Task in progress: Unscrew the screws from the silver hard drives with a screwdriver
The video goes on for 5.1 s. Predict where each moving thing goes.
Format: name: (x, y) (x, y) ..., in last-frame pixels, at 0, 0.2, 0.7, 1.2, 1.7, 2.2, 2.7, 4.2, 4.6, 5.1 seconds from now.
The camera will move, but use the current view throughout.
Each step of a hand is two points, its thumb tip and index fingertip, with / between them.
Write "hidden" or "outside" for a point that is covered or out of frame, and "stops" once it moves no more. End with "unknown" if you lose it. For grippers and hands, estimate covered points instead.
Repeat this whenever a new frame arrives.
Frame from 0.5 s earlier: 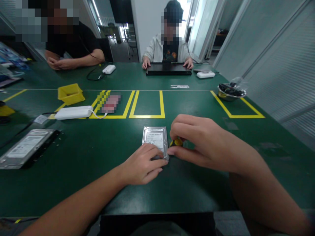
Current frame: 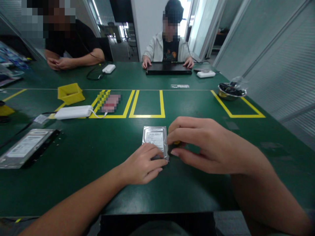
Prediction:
right hand: (176, 152)/(170, 151) (180, 147)/(171, 147) (171, 149)/(184, 144) (181, 147)/(170, 149) (180, 144)/(173, 147) (183, 144)/(173, 151) (181, 151)/(172, 153) (181, 149)/(177, 154) (186, 145)/(174, 154) (185, 146)/(169, 150)

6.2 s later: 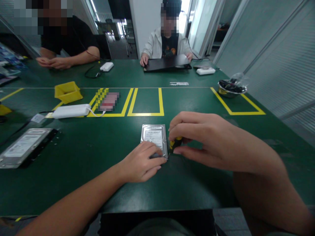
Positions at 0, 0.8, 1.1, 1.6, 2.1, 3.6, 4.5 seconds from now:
black and yellow screwdriver: (174, 143) (177, 141) (178, 140) (178, 139) (176, 143) (173, 148) (184, 121)
right hand: (180, 148)/(173, 146) (175, 145)/(184, 140) (172, 143)/(186, 139) (170, 143)/(184, 138) (170, 147)/(181, 143) (181, 153)/(169, 151) (189, 125)/(187, 120)

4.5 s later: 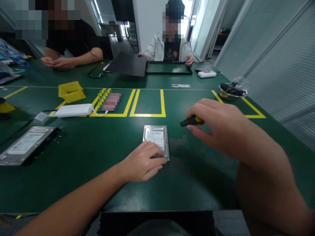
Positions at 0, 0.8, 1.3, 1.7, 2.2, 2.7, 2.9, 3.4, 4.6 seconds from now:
silver hard drive: (156, 142) (155, 143) (155, 143) (154, 143) (153, 144) (152, 147) (152, 147) (153, 149) (155, 158)
black and yellow screwdriver: (190, 122) (172, 120) (172, 120) (171, 122) (172, 126) stops
left hand: (160, 166)/(167, 162) (160, 165)/(160, 162) (158, 163)/(160, 161) (151, 146)/(150, 138) (136, 138)/(142, 120) (141, 150)/(143, 121) (142, 157)/(145, 126) (144, 159)/(147, 130) (139, 164)/(145, 125)
right hand: (193, 126)/(191, 122) (174, 125)/(173, 119) (172, 127)/(171, 123) (171, 131)/(171, 126) (164, 146)/(165, 133) (151, 158)/(157, 132) (145, 166)/(153, 133) (145, 165)/(146, 133) (150, 169)/(150, 134)

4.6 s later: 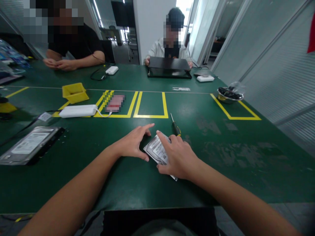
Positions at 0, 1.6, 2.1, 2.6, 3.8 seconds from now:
silver hard drive: (164, 154) (278, 135) (276, 137) (277, 137) (273, 136)
left hand: (149, 161)/(153, 124) (155, 159)/(158, 126) (156, 158)/(159, 126) stops
right hand: (160, 165)/(158, 132) (264, 127)/(281, 119) (269, 132)/(282, 122) (270, 136)/(275, 134) (266, 135)/(269, 139)

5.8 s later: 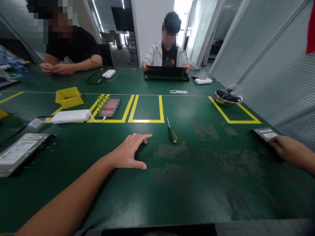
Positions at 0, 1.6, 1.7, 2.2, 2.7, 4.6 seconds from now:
right hand: (269, 142)/(270, 145) (253, 128)/(262, 130) (252, 127)/(259, 130) (251, 126)/(256, 131) stops

